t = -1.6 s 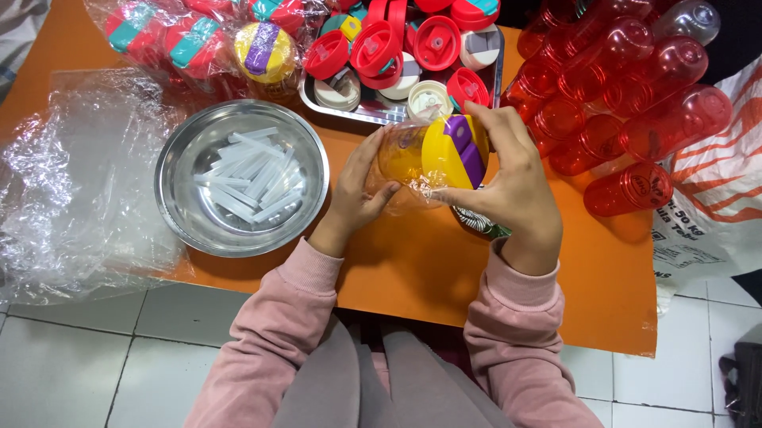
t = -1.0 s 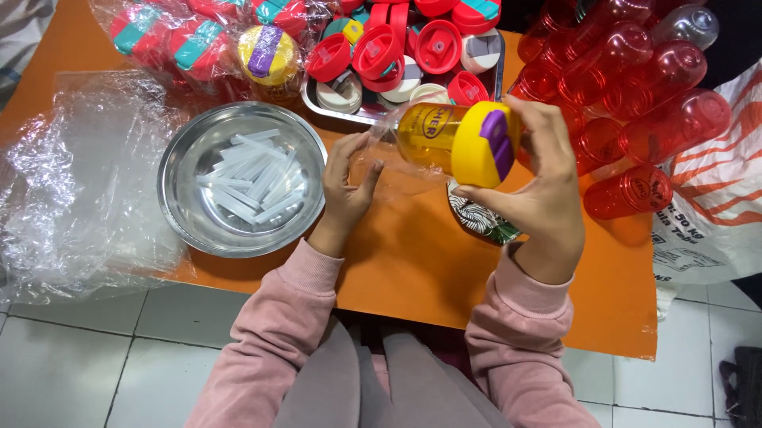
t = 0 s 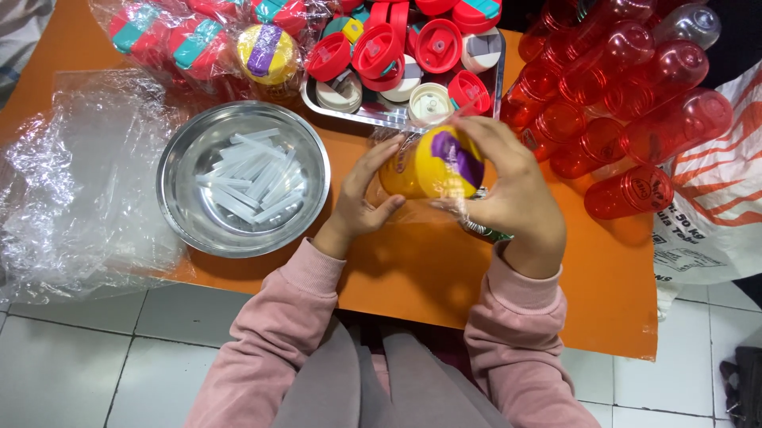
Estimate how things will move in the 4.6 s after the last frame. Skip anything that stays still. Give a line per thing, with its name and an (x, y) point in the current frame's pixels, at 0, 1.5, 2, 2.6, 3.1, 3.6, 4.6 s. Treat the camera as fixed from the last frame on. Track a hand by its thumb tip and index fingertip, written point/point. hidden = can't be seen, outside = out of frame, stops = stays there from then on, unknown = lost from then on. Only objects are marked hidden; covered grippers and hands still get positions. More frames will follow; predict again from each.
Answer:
yellow bottle with yellow and purple lid: (433, 164) (390, 155) (395, 160) (399, 163) (410, 171) (413, 168) (418, 178)
clear plastic bag: (419, 176) (390, 148) (395, 151) (398, 163) (410, 166) (414, 163) (419, 181)
left hand: (405, 196)/(396, 147) (424, 183)/(368, 130) (423, 190)/(375, 131) (366, 154)/(366, 121) (384, 151)/(390, 154) (370, 146)/(369, 147) (416, 220)/(414, 147)
right hand: (431, 204)/(450, 123) (396, 175)/(410, 121) (419, 162)/(408, 133) (435, 146)/(416, 143) (451, 144)/(434, 149) (479, 131)/(463, 132) (437, 151)/(419, 150)

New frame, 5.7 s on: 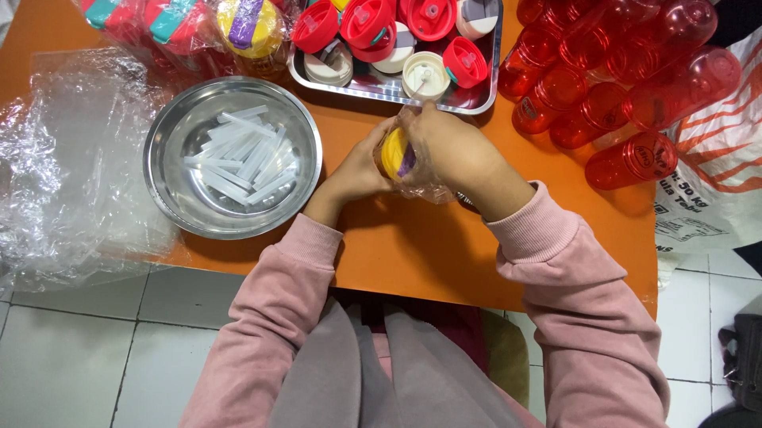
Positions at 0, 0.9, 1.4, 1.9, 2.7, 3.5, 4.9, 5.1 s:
clear plastic bag: (411, 166) (406, 145) stops
left hand: (412, 192)/(407, 117) (384, 157)/(394, 112) (376, 128)/(381, 125) (385, 134)/(384, 121) (367, 119)/(366, 119) (368, 115)/(375, 128) (366, 117)/(368, 131) (367, 118)/(373, 126)
right hand: (405, 179)/(416, 128) (443, 167)/(456, 97) (461, 130)/(457, 122) (451, 142)/(461, 116) (485, 133)/(476, 135) (472, 132)/(469, 140) (452, 140)/(456, 137) (453, 137)/(453, 130)

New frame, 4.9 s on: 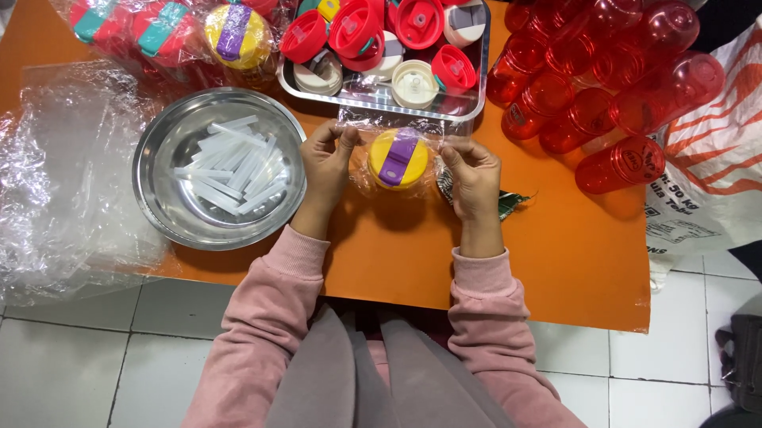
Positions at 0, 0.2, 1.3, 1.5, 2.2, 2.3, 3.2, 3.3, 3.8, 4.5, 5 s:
yellow bottle with yellow and purple lid: (399, 159) (399, 159) (399, 159) (399, 159) (399, 159) (399, 159) (399, 159) (399, 159) (399, 189) (400, 176) (381, 186)
clear plastic bag: (398, 151) (397, 152) (396, 158) (395, 158) (394, 157) (394, 159) (394, 169) (394, 170) (393, 177) (399, 167) (391, 176)
left hand: (354, 127)/(356, 141) (355, 127)/(361, 136) (355, 118)/(353, 130) (350, 112)/(346, 135) (345, 124)/(343, 141) (345, 124)/(344, 142) (349, 124)/(352, 150) (347, 130)/(353, 151) (381, 210)/(348, 143) (397, 180)/(344, 131) (373, 160)/(330, 133)
right hand: (442, 147)/(445, 144) (442, 145)/(441, 138) (470, 131)/(445, 150) (465, 128)/(449, 153) (445, 142)/(440, 162) (447, 146)/(440, 164) (448, 156)/(452, 177) (443, 160)/(453, 184) (437, 171)/(450, 182) (408, 188)/(432, 168) (444, 179)/(443, 157)

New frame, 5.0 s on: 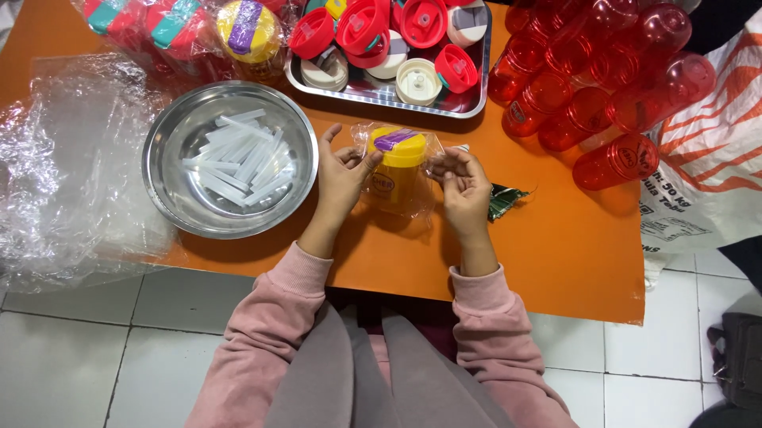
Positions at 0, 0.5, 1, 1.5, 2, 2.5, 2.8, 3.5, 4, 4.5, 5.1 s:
yellow bottle with yellow and purple lid: (395, 166) (394, 178) (391, 192) (383, 163) (310, 90) outside outside outside outside outside outside
clear plastic bag: (396, 169) (395, 183) (391, 197) (386, 166) (311, 91) outside outside outside outside outside outside
left hand: (379, 153)/(336, 126) (367, 143)/(365, 148) (378, 150)/(367, 155) (296, 126)/(340, 128) (221, 52)/(252, 56) outside outside outside outside outside outside
right hand: (449, 172)/(448, 150) (431, 168)/(419, 152) (414, 188)/(390, 180) (417, 160)/(408, 134) (330, 104)/(345, 56) outside outside outside outside outside outside

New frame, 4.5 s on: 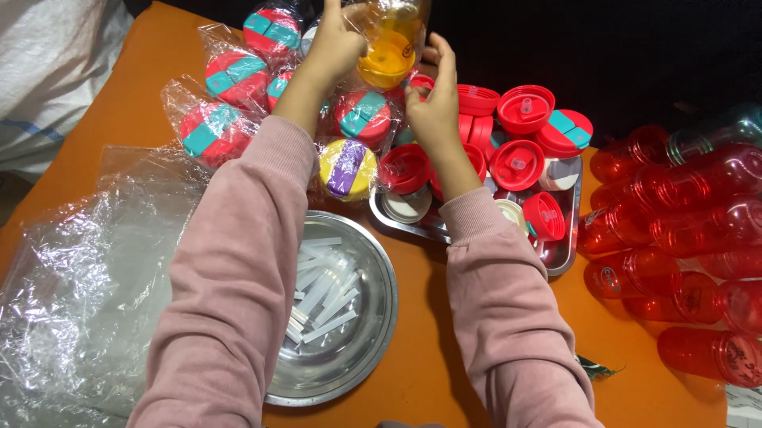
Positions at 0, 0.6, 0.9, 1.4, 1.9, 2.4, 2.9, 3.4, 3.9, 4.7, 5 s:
yellow bottle with yellow and purple lid: (392, 42) (399, 45) (399, 47) (440, 90) (440, 90) (440, 90) (440, 90) (440, 90) (440, 90) hidden hidden
clear plastic bag: (389, 37) (395, 39) (395, 41) (432, 82) (432, 82) (432, 82) (432, 82) (432, 82) (432, 82) hidden hidden
leaf-patterned cloth: (593, 369) (593, 369) (593, 369) (593, 369) (593, 369) (593, 369) (593, 369) (593, 369) (590, 387) (601, 356) (578, 356)
translucent red bottle without lid: (629, 272) (629, 272) (629, 272) (629, 272) (629, 272) (629, 272) (615, 269) (615, 280) (644, 312) (503, 294) (486, 292)
left hand: (361, 48)/outside (371, 45)/outside (330, 38)/outside (402, 145)/(424, 99) (502, 335)/(530, 316) (572, 314)/(586, 301) (593, 290)/(581, 243) (611, 308)/(590, 257) (646, 342)/(615, 284) (502, 298)/(482, 273) (482, 295)/(470, 261)
right hand: (411, 89)/(431, 36) (403, 91)/(431, 39) (415, 98)/(434, 48) (465, 191)/(470, 165) (531, 316)/(528, 311) (601, 300)/(601, 294) (592, 303)/(622, 287) (589, 314)/(619, 289) (591, 326)/(599, 309) (555, 334)/(573, 301) (529, 319)/(530, 310)

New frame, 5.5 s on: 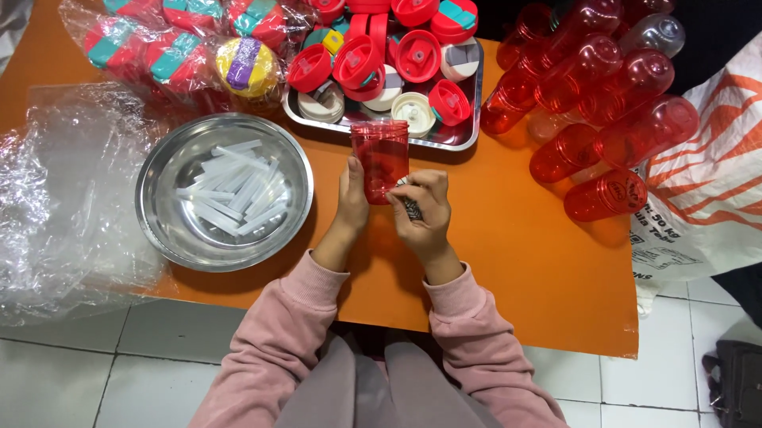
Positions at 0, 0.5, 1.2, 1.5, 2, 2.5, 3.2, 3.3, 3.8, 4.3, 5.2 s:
leaf-patterned cloth: (408, 200) (417, 200) (427, 170) (417, 176) (427, 181) (399, 169) (403, 179) (395, 166) (408, 191) (377, 175) (393, 171)
translucent red bottle without lid: (381, 160) (376, 160) (400, 174) (399, 173) (396, 173) (391, 167) (382, 163) (373, 158) (382, 160) (371, 150) (371, 150)
left hand: (351, 164)/(381, 157) (354, 160)/(374, 168) (391, 169)/(389, 149) (392, 172)/(389, 152) (370, 167)/(398, 157) (367, 162)/(384, 162) (353, 151)/(385, 149) (342, 151)/(370, 147) (347, 168)/(383, 140) (362, 157)/(351, 135) (356, 161)/(350, 139)
right hand: (389, 192)/(395, 189) (389, 205)/(380, 178) (414, 176)/(413, 168) (402, 182)/(399, 175) (427, 176)/(423, 162) (395, 192)/(391, 179) (410, 185)/(399, 163) (397, 189)/(388, 168) (419, 186)/(411, 162) (379, 198)/(372, 183) (396, 190)/(390, 174)

